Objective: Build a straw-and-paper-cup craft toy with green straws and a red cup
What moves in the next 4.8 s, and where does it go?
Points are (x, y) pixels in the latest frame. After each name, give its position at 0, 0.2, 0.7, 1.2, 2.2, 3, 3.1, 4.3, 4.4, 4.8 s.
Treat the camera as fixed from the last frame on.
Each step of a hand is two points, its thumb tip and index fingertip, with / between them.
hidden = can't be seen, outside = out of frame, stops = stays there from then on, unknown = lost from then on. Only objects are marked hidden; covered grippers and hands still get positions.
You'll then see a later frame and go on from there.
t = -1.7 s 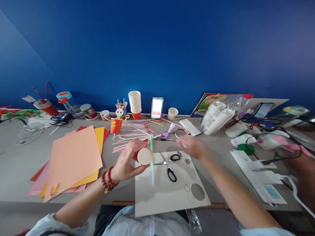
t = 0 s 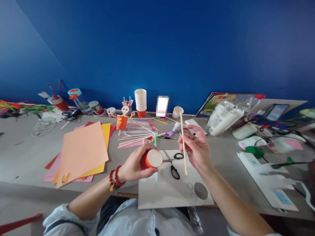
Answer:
wooden stick: (184, 144) (177, 151) (167, 160) (170, 163) (190, 167) (194, 168) (193, 168) (188, 168) stops
left hand: (157, 171)/(157, 150) (156, 172)/(156, 150) (152, 169)/(155, 150) (156, 174)/(154, 151) (159, 176)/(158, 154) (160, 177)/(158, 156) (160, 176)/(158, 157) (156, 172)/(157, 153) stops
right hand: (185, 136)/(185, 132) (181, 144)/(175, 139) (179, 163)/(167, 154) (178, 165)/(164, 158) (172, 165)/(163, 163) (167, 166)/(162, 165) (168, 166)/(162, 164) (168, 163)/(166, 164) (168, 163)/(166, 163) (169, 165)/(165, 166)

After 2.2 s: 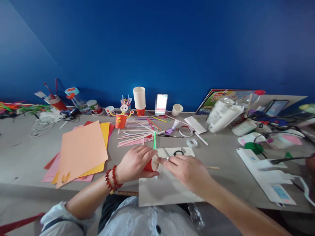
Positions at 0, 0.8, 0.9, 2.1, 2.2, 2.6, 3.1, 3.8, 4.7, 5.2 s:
red paper cup: (150, 163) (150, 163) (150, 163) (150, 160) (150, 160) (150, 161) (149, 162) (141, 139) (141, 140) (142, 144)
wooden stick: (190, 165) (194, 166) (194, 166) (188, 166) (187, 167) (187, 167) (185, 162) (172, 161) (170, 164) (199, 162)
left hand: (159, 174)/(158, 152) (159, 175)/(158, 155) (160, 175)/(158, 155) (156, 170)/(156, 152) (156, 170)/(156, 151) (157, 171)/(157, 153) (157, 172)/(158, 156) (140, 140)/(146, 137) (140, 135)/(146, 136) (135, 138)/(145, 137)
right hand: (171, 163)/(163, 161) (167, 164)/(162, 163) (168, 164)/(162, 163) (168, 161)/(166, 162) (168, 161)/(165, 161) (168, 164)/(165, 165) (164, 162)/(163, 164) (158, 153)/(156, 154) (157, 154)/(157, 157) (180, 153)/(180, 155)

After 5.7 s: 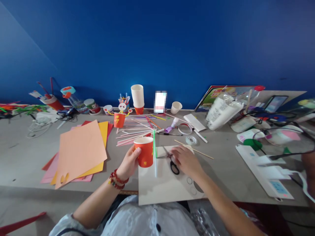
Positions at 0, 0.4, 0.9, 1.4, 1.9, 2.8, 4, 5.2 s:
red paper cup: (144, 151) (143, 152) (141, 155) (143, 160) (144, 161) (148, 158) (144, 156) (145, 154)
black-handled scissors: (172, 159) (173, 161) (184, 156) (188, 163) (177, 158) (179, 172) (172, 169) (168, 173)
left hand: (141, 148)/(146, 142) (136, 146)/(147, 142) (132, 141)/(150, 142) (134, 146)/(152, 148) (146, 156)/(147, 144) (152, 156)/(152, 155) (149, 156)/(152, 154) (148, 152)/(150, 152)
right hand: (175, 155)/(171, 154) (173, 158)/(167, 157) (179, 155)/(178, 154) (172, 153)/(166, 149) (156, 155)/(156, 155) (161, 161)/(157, 159) (157, 160)/(152, 158) (157, 160)/(152, 163)

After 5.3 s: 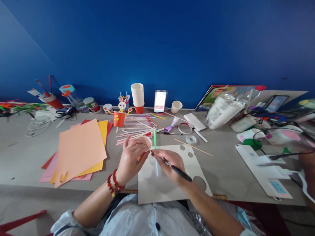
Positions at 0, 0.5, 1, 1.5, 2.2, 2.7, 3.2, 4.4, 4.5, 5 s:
red paper cup: (143, 147) (144, 152) (145, 153) (144, 146) (143, 146) (146, 144) (148, 152) (147, 159) (146, 162) (145, 140)
black-handled scissors: (172, 167) (167, 173) (168, 171) (174, 158) (173, 158) (174, 160) (173, 160) (170, 168) (171, 170) (170, 148)
right hand: (156, 157)/(152, 156) (156, 159)/(151, 161) (157, 158)/(151, 159) (157, 152)/(154, 152) (157, 152)/(154, 152) (159, 152)/(155, 152) (158, 153)/(154, 153) (158, 155)/(152, 156) (158, 156)/(152, 156) (159, 143)/(158, 146)

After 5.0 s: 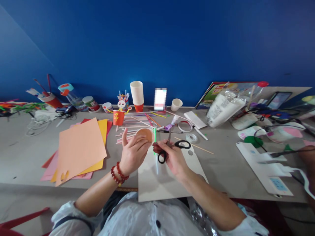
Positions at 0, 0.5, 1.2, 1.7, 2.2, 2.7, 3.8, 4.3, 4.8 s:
red paper cup: (144, 138) (146, 160) (146, 143) (150, 146) (146, 139) (146, 135) (150, 132) (151, 133) (145, 130)
black-handled scissors: (170, 146) (170, 168) (170, 166) (176, 158) (177, 156) (176, 162) (170, 158) (166, 159) (170, 149)
left hand: (147, 146)/(153, 146) (149, 148)/(148, 153) (146, 146)/(150, 145) (145, 144)/(147, 143) (147, 148)/(150, 149) (147, 149)/(150, 149) (145, 146)/(144, 146) (146, 145)/(146, 145) (145, 145)/(145, 143)
right hand: (158, 142)/(158, 145) (157, 155)/(151, 157) (157, 153)/(150, 152) (160, 150)/(155, 148) (159, 149)/(156, 149) (158, 152)/(154, 150) (153, 149)/(150, 148) (154, 150)/(149, 150) (153, 144)/(152, 145)

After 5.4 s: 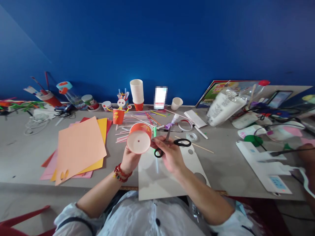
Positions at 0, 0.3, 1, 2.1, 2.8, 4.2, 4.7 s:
red paper cup: (139, 138) (140, 141) (143, 149) (150, 156) (147, 146) (148, 151) (148, 149)
black-handled scissors: (169, 143) (173, 146) (172, 144) (165, 163) (170, 153) (177, 159) (178, 152)
right hand: (155, 140)/(155, 140) (156, 146)/(154, 147) (155, 143)/(155, 147) (157, 150)/(152, 151) (156, 146)/(153, 148) (176, 152)/(167, 149) (186, 149)/(174, 139)

